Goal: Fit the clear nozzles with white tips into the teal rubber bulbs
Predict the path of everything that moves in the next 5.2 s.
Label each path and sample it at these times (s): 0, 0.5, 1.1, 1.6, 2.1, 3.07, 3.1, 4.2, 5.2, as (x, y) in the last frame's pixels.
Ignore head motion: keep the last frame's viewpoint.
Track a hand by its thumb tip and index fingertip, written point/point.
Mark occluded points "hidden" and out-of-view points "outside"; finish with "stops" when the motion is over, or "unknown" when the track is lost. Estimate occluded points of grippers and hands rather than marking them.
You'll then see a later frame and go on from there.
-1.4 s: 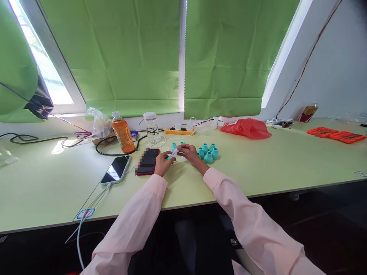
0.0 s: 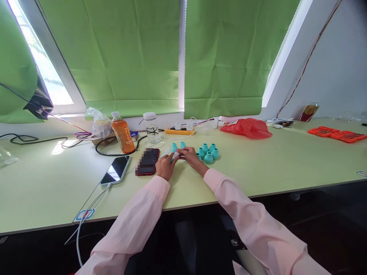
teal rubber bulb: (171, 160) (172, 157) (172, 159) (173, 161) (183, 142) (199, 144) stops
clear nozzle with white tip: (176, 155) (176, 151) (176, 154) (177, 155) (193, 137) (200, 136) stops
left hand: (177, 157)/(175, 154) (178, 155)/(175, 150) (179, 157)/(178, 155) (180, 158)/(178, 155) (179, 156)/(171, 144) (176, 164)/(179, 159) (176, 164)/(179, 159) (176, 164)/(179, 159) (179, 153)/(179, 153)
right hand: (176, 150)/(181, 152) (177, 146)/(179, 149) (176, 147)/(179, 152) (177, 147)/(182, 155) (197, 132)/(197, 140) (198, 137)/(200, 134) (198, 137)/(201, 135) (188, 159)/(181, 159) (187, 150)/(183, 146)

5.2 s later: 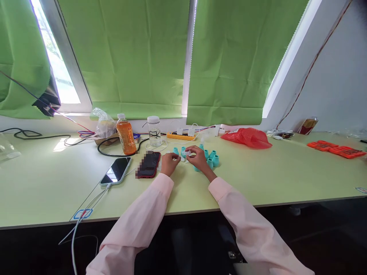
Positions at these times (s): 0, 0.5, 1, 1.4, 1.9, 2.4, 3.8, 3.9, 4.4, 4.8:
teal rubber bulb: (197, 168) hidden hidden hidden hidden hidden (185, 168) (185, 168) (188, 163) (188, 164)
clear nozzle with white tip: (189, 154) (183, 160) (182, 160) (181, 160) (179, 161) (179, 160) (181, 160) stops
left hand: (180, 157)/(180, 158) (179, 158)/(178, 156) (178, 158)/(178, 157) (179, 159)/(177, 158) (179, 157)/(177, 158) (177, 154)/(178, 157) (180, 157)/(181, 157) (181, 158)/(181, 158) (182, 160)/(180, 163) (184, 161)/(182, 165)
right hand: (188, 156)/(184, 151) (181, 162)/(180, 160) (179, 162)/(181, 156) (177, 162)/(180, 158) (177, 163)/(180, 158) (177, 161)/(180, 156) (183, 170)/(182, 167) (182, 169)/(181, 165) (186, 164)/(183, 161) (188, 166)/(185, 166)

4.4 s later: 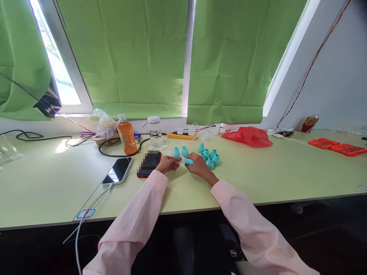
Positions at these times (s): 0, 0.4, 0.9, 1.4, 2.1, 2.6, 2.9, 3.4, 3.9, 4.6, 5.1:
clear nozzle with white tip: (183, 160) (184, 161) (183, 162) (178, 156) (177, 156) (177, 156) (178, 157) (178, 157) (177, 157) (178, 157) (182, 153)
left hand: (183, 159)/(181, 162) (185, 161)/(183, 165) (185, 165)/(184, 165) (181, 156)/(183, 158) (179, 154)/(180, 157) (179, 154)/(178, 158) (179, 155)/(178, 159) (179, 155)/(178, 159) (179, 154)/(178, 158) (181, 155)/(179, 159) (174, 150)/(176, 153)

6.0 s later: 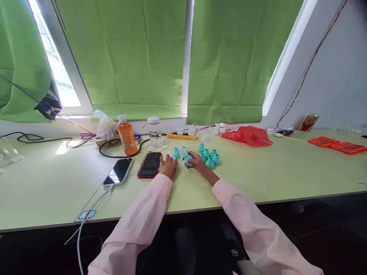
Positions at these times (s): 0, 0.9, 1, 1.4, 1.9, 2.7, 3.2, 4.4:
teal rubber bulb: (189, 160) (190, 160) (190, 160) (190, 159) (188, 163) (187, 164) stops
clear nozzle with white tip: (185, 153) (184, 155) (183, 154) (182, 156) (180, 157) stops
left hand: (172, 166)/(177, 162) (178, 159)/(180, 155) (177, 157)/(178, 153) (176, 150)/(177, 154) (176, 151)/(176, 153) (176, 152)/(176, 156) (175, 152)/(176, 155) (178, 152)/(181, 154)
right hand: (187, 161)/(186, 156) (186, 160)/(186, 156) (187, 160)/(187, 156) (188, 159)/(188, 157) (181, 161)/(183, 162) stops

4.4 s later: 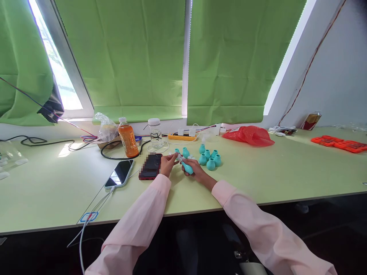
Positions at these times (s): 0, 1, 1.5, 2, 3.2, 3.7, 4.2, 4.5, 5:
teal rubber bulb: (188, 168) (192, 155) (196, 151) stops
clear nozzle with white tip: (180, 159) (190, 143) (197, 140) hidden (197, 142) stops
left hand: (179, 153)/(182, 155) (178, 156)/(180, 155) (173, 156)/(175, 155) (176, 174)/(178, 170) (179, 179)/(183, 171) (181, 180)/(183, 169) (179, 175)/(183, 170) (179, 171)/(182, 173) (178, 169)/(181, 170)
right hand: (183, 159)/(182, 163) (190, 148)/(192, 146) (196, 145)/(194, 139) (192, 143)/(192, 135) (180, 169)/(177, 163) (185, 170)/(179, 165) (183, 168)/(180, 164) (183, 170)/(180, 163) (181, 168)/(179, 166)

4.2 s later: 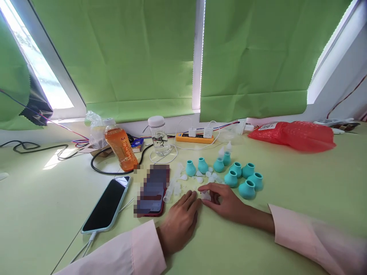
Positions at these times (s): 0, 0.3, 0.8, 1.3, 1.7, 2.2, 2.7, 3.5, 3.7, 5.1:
teal rubber bulb: (247, 189) (247, 189) (247, 189) (247, 189) (247, 189) (247, 189) (247, 189) (247, 189) (247, 189) (220, 203)
clear plastic nozzle: (205, 196) (203, 197) (201, 200) (203, 205) (204, 204) (206, 205) (203, 203) (202, 204) (199, 200) (204, 202)
left hand: (196, 214)/(203, 202) (196, 207)/(201, 210) (197, 210)/(202, 214) (199, 209)/(201, 209) (194, 207)/(202, 201) (197, 213)/(204, 210) (199, 210)/(202, 196) (199, 209)/(204, 201) (196, 205)/(199, 196) (197, 208)/(203, 200)
right hand: (203, 200)/(198, 192) (203, 204)/(196, 188) (202, 208)/(196, 196) (204, 209)/(197, 200) (205, 198)/(197, 196) (204, 199)/(197, 196) (204, 194)/(197, 194) (204, 198)/(196, 195) (209, 198)/(202, 185) (219, 208)/(210, 197)

